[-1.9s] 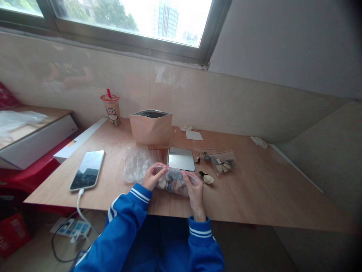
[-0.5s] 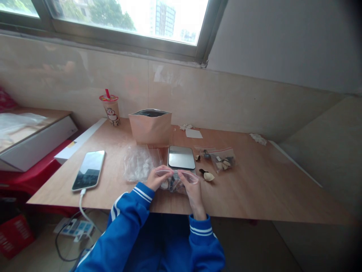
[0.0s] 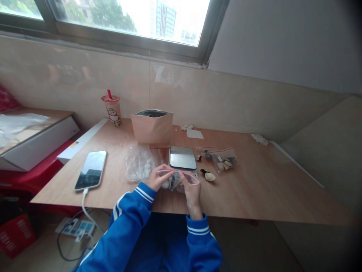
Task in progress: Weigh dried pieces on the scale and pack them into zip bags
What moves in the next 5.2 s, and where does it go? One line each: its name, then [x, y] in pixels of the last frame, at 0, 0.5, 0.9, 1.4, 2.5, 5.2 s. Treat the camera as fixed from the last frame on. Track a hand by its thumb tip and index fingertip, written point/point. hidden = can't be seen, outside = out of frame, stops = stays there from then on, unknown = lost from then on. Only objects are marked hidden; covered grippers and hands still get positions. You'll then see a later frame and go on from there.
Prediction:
clear zip bag of dried pieces: [176, 181] [174, 181] [173, 181] [173, 181] [228, 168] [228, 168]
kraft paper pouch with red label: [153, 128] [153, 128] [153, 128] [153, 128] [152, 128] [161, 150]
left hand: [174, 173]/[173, 172] [175, 172]/[173, 171] [171, 171]/[170, 173] [162, 163]/[169, 173] [151, 139]/[136, 127] [148, 145]/[148, 141]
right hand: [180, 172]/[178, 172] [175, 173]/[174, 171] [175, 172]/[173, 171] [185, 169]/[177, 172] [206, 179]/[203, 174] unknown

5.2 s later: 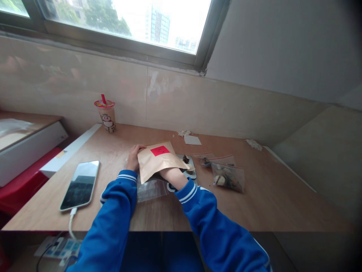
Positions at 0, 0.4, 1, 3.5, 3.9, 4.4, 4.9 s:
kraft paper pouch with red label: [159, 159] [160, 158] [159, 153] [160, 154] [160, 155] [156, 142] [158, 143]
handful of dried pieces: hidden hidden [181, 158] [181, 167] stops

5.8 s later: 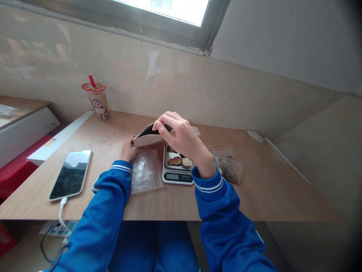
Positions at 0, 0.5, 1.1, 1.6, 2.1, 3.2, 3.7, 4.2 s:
kraft paper pouch with red label: [148, 136] [156, 143] [154, 141] [146, 122] [150, 125] stops
clear zip bag with red seal: hidden hidden hidden [146, 173] [146, 173] [155, 161] [156, 154] [157, 156]
handful of dried pieces: [178, 160] [178, 160] [178, 160] [178, 160] [178, 160] [178, 160] [177, 155] [188, 156]
left hand: [139, 144]/[140, 140] [142, 145]/[143, 140] [142, 144]/[141, 140] [137, 143]/[132, 136] [146, 159]/[146, 157] [139, 158]/[141, 161] [146, 156]/[146, 158] [149, 157]/[149, 159]

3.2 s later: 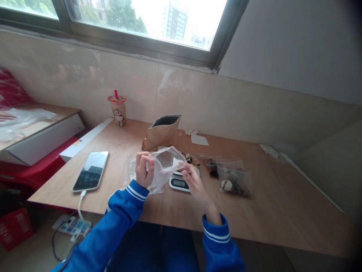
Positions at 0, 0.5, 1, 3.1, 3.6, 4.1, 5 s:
clear zip bag with red seal: [164, 165] [165, 159] [166, 161] [162, 163] [162, 161] [162, 160] [165, 157]
handful of dried pieces: [191, 161] [185, 162] [196, 162] [166, 147] [164, 152] [161, 156] [164, 155]
left hand: [150, 160]/[151, 163] [156, 160]/[156, 162] [158, 160]/[158, 163] [153, 157]/[154, 159] unknown
right hand: [184, 169]/[182, 164] [183, 163]/[191, 156] [192, 158]/[196, 156] [162, 149]/[162, 146] [159, 149]/[162, 140] [171, 157]/[171, 151] [176, 157]/[173, 158]

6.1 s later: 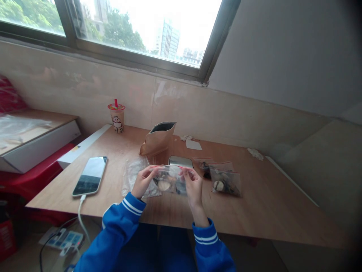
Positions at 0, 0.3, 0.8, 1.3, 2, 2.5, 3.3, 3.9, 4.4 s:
clear zip bag with red seal: [169, 180] [176, 183] [174, 186] [173, 183] [173, 183] [176, 185] [175, 187] stops
handful of dried pieces: [169, 185] [171, 187] [174, 189] [173, 188] [173, 188] [176, 190] [176, 191] stops
left hand: [157, 167]/[161, 167] [176, 170]/[173, 171] [161, 168]/[162, 175] [158, 169]/[157, 170] [158, 172]/[157, 173] [160, 173]/[159, 174] [163, 175]/[162, 176] [166, 177]/[165, 177] [166, 178]/[166, 178]
right hand: [184, 168]/[179, 169] [182, 172]/[177, 171] [192, 175]/[186, 179] [191, 181]/[186, 180] [193, 178]/[190, 177] [197, 181]/[192, 180] [192, 181]/[189, 181] [188, 182]/[185, 181] [188, 183]/[186, 181]

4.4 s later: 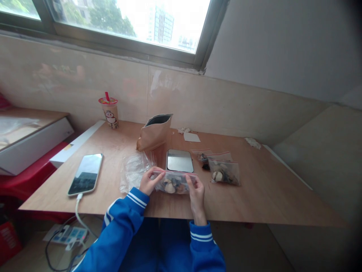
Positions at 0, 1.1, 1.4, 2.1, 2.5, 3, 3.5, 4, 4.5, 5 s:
kraft paper pouch with red label: [154, 132] [154, 132] [154, 132] [154, 132] [154, 132] [154, 132] [154, 132] [155, 133] [162, 152] [161, 148]
clear zip bag with red seal: [173, 183] [173, 184] [172, 184] [171, 185] [169, 185] [210, 182] [230, 181] [233, 176] stops
handful of dried pieces: [174, 186] [172, 187] [171, 187] [168, 188] [167, 188] [209, 187] [221, 182] [232, 178] stops
dark dried peel piece: [206, 167] [206, 167] [206, 167] [206, 167] [206, 167] [206, 167] [206, 167] [205, 166] [199, 165] [192, 163]
left hand: [164, 173]/[164, 172] [170, 176]/[170, 175] [169, 175]/[168, 176] [170, 177]/[169, 178] [166, 174]/[164, 179] [159, 167]/[172, 179] [150, 156]/[140, 150] [145, 151]/[142, 145] [144, 150]/[145, 145] [145, 151]/[145, 146]
right hand: [187, 176]/[185, 174] [180, 178]/[177, 177] [178, 178]/[177, 180] [173, 179]/[172, 179] [174, 177]/[172, 181] [232, 167]/[222, 175] [214, 176]/[223, 168] [206, 169]/[202, 162] [205, 170]/[201, 164] [195, 160]/[193, 161]

